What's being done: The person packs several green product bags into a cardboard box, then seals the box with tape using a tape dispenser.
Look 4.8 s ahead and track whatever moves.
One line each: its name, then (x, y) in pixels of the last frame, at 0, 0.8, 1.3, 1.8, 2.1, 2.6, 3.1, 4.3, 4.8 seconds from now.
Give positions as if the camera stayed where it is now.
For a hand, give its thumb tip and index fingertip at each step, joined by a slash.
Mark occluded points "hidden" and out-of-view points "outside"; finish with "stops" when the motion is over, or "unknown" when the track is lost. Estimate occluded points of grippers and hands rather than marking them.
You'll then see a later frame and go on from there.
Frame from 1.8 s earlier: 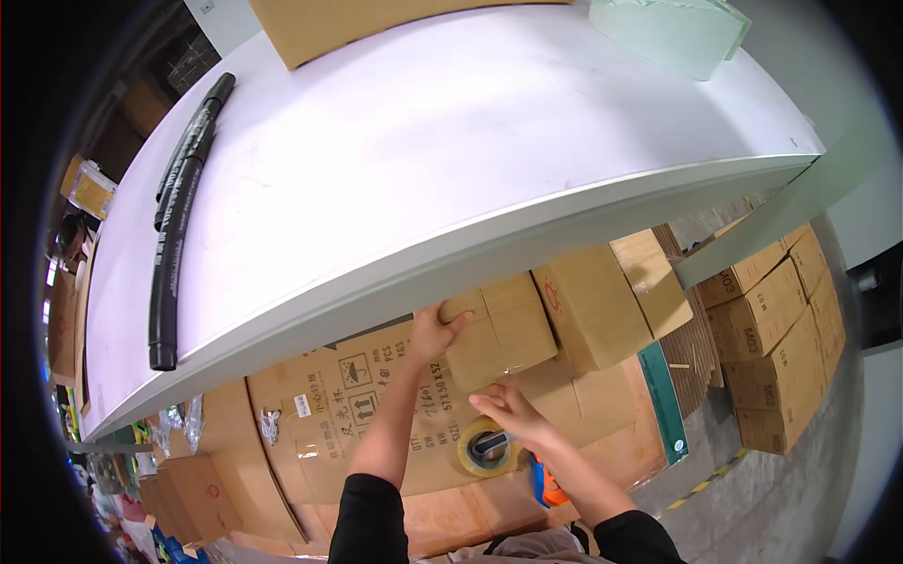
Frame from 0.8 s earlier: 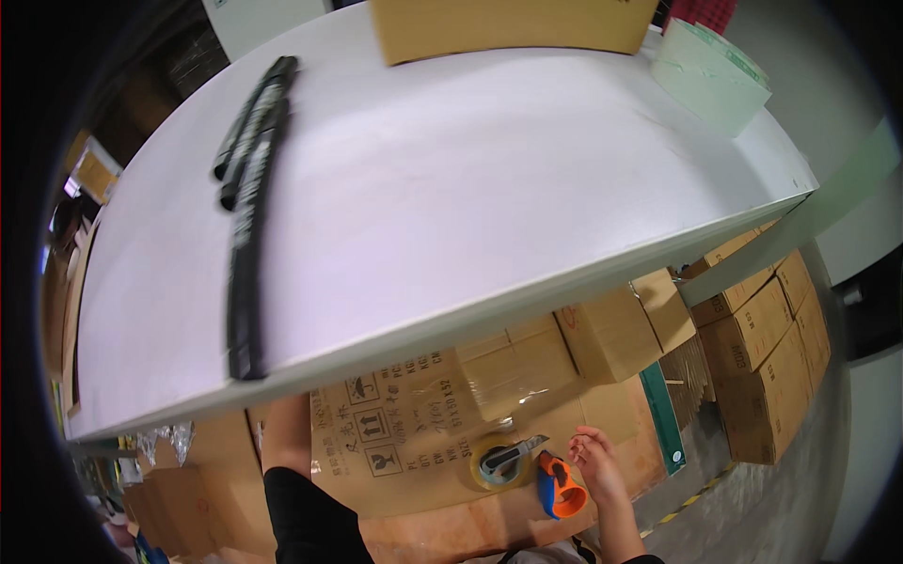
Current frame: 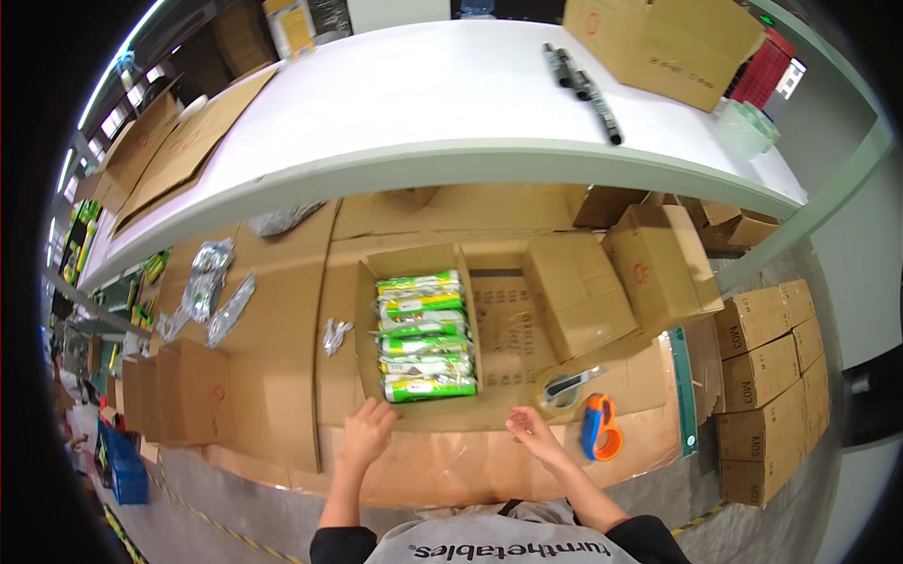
cardboard box of green product bags: (420, 336) (405, 438) (413, 432) (408, 434) (409, 431) (415, 430) (416, 434) (413, 433) (411, 429)
left hand: (391, 423)/(396, 419) (379, 517)/(376, 507) (389, 450)/(375, 418) (371, 457)/(363, 421) (373, 458)/(364, 417) (376, 455)/(364, 416) (435, 490)/(431, 469) (423, 434)/(418, 408) (303, 441)/(302, 424)
right hand: (507, 426)/(510, 413) (465, 480)/(487, 445) (446, 450)/(472, 416) (395, 451)/(400, 413) unknown

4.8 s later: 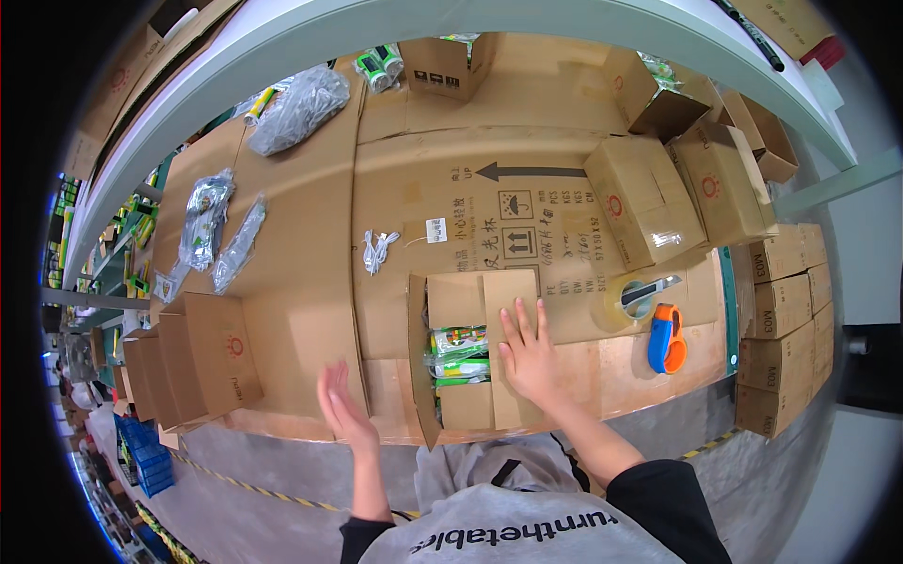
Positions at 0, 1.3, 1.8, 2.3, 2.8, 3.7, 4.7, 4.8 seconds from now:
cardboard box of green product bags: (478, 352) (478, 352) (471, 348) (498, 373) (513, 376) (518, 387) (493, 391) (489, 381)
blue and orange tape dispenser: (666, 338) (666, 338) (666, 338) (666, 338) (673, 369) (671, 347) stops
left hand: (354, 391)/(348, 368) (469, 347)/(464, 316) (437, 370)/(434, 357) (477, 411)/(452, 397) (477, 423)/(458, 409) (450, 417)/(460, 396) (548, 410)/(524, 384) (547, 398)/(522, 373)
right hand: (505, 345)/(506, 313) (494, 349)/(492, 319) (526, 391)/(542, 361) (621, 369)/(648, 351) (683, 392)/(691, 356) (574, 360)/(561, 352) (477, 343)/(464, 335) (476, 335)/(467, 328)

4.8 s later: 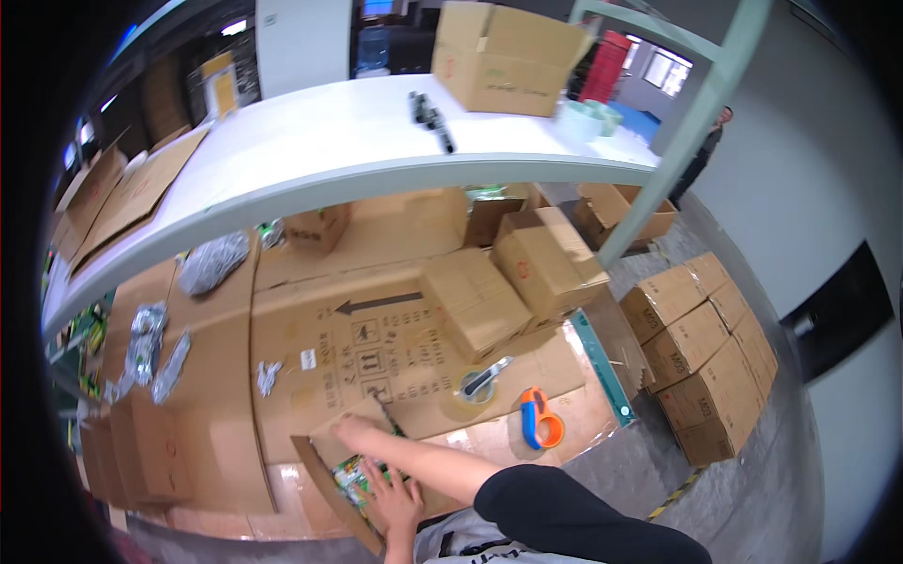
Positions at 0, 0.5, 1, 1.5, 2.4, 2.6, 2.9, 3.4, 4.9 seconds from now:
cardboard box of green product bags: (364, 474) (358, 482) (361, 468) (357, 468) (352, 452) (353, 449) (355, 449) (362, 459) (377, 477)
left hand: (416, 483)/(387, 464) (395, 472)/(357, 455) (396, 474)/(376, 454) (384, 479)/(360, 456) (353, 485)/(329, 467) (365, 485)/(332, 467) (368, 483)/(341, 460) (370, 459)/(349, 439) (403, 460)/(381, 435)
right hand: (349, 438)/(343, 433) (351, 461)/(338, 446) (402, 448)/(391, 422) (391, 453)/(380, 425) (395, 450)/(385, 423) (393, 453)/(382, 425) (393, 454)/(381, 427) (385, 448)/(375, 426) (389, 425)/(381, 411)

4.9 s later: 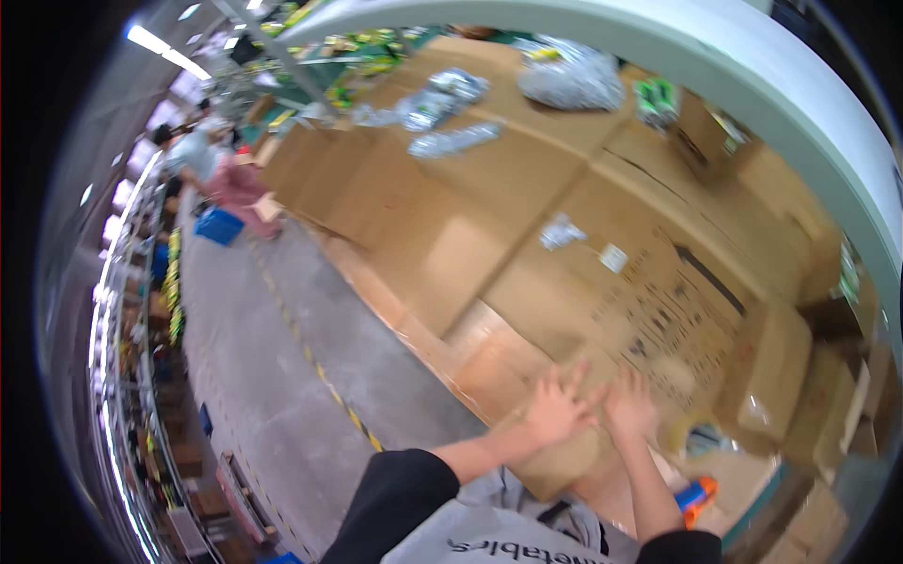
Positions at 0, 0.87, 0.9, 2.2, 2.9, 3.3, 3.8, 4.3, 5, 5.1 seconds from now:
cardboard box of green product bags: (567, 423) (572, 423) (573, 422) (573, 445) stops
blue and orange tape dispenser: (694, 499) (694, 499) (694, 499) (651, 533) outside (558, 556) (574, 541) (568, 547) (581, 556) (583, 556)
left hand: (593, 421)/(606, 387) (538, 396)/(541, 362) (532, 399)/(534, 365) (509, 452)/(512, 434) outside/(527, 562) (516, 539)/(526, 538) (525, 548)/(539, 524) (534, 534)/(533, 531) (538, 531)/(549, 532) (536, 528)/(546, 531)
right hand: (619, 385)/(627, 368) (548, 450)/(566, 428) (547, 449)/(565, 427) (634, 547)/(656, 535) outside/(581, 563) outside/(582, 557) outside/(586, 535) outside/(582, 539) outside/(600, 559) outside/(600, 560)

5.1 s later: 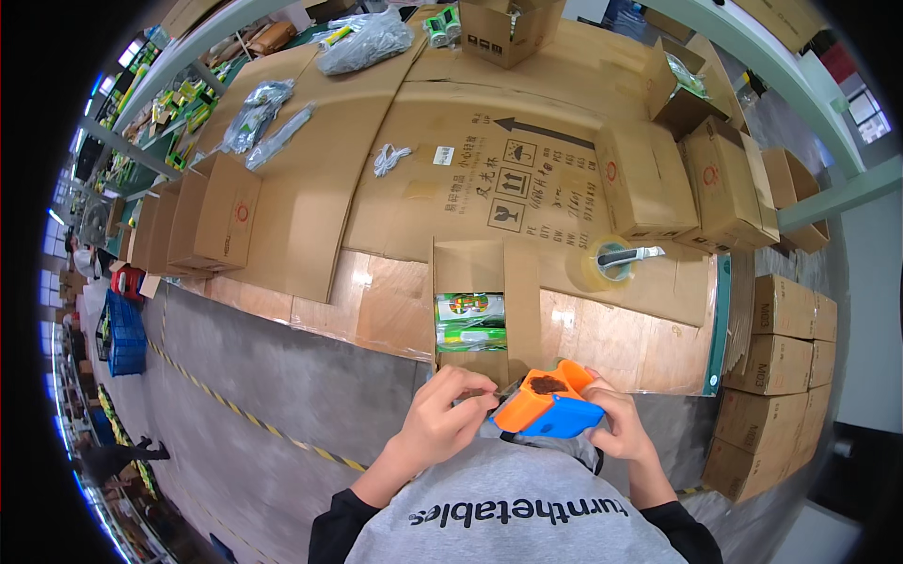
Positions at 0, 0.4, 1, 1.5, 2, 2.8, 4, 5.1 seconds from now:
blue and orange tape dispenser: (550, 403) (544, 402) (545, 409) (554, 414) (549, 397) (523, 435) (418, 243) (391, 255)
left hand: (485, 404)/(493, 398) (479, 395)/(498, 385) (474, 388)/(465, 342) (498, 407)/(502, 388) (524, 403)/(521, 400) (432, 417)/(413, 424) (360, 271)/(365, 278) (464, 265)/(470, 271)
right hand: (590, 434)/(586, 415) (578, 432)/(576, 417) (585, 435)/(582, 422) (599, 438)/(591, 421) (539, 420)/(566, 374) (563, 459)/(565, 428) (503, 286)/(424, 181) (410, 268)/(381, 219)

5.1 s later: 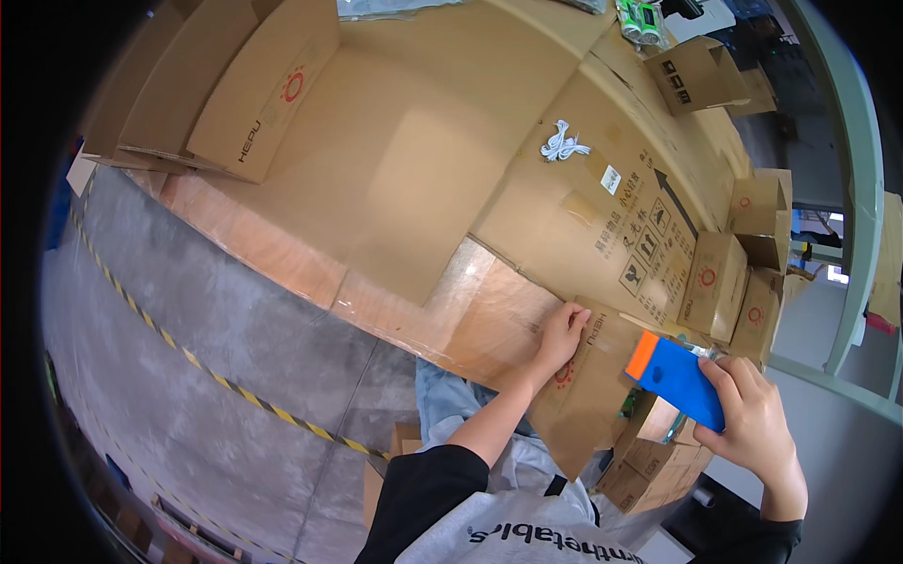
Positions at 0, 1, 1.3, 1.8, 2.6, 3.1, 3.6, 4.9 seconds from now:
cardboard box of green product bags: (600, 388) (599, 390) (601, 390) (603, 389) (618, 401) (613, 401) (590, 391) (591, 365)
blue and orange tape dispenser: (677, 381) (677, 382) (677, 381) (691, 384) (695, 372) (685, 367) (659, 367) (644, 382)
left hand: (588, 312)/(586, 316) (599, 343)/(598, 308) (580, 378)/(575, 342) (611, 402)/(602, 367) (600, 378)/(607, 360) (608, 396)/(604, 370) (602, 384)/(594, 359) (601, 385)/(592, 350)
right hand: (711, 420)/(712, 362) (710, 421)/(710, 361) (709, 418)/(710, 361) (712, 411)/(719, 372) (704, 380)/(714, 353) (689, 382)/(703, 351) (654, 396)/(669, 367) (634, 415)/(655, 385)

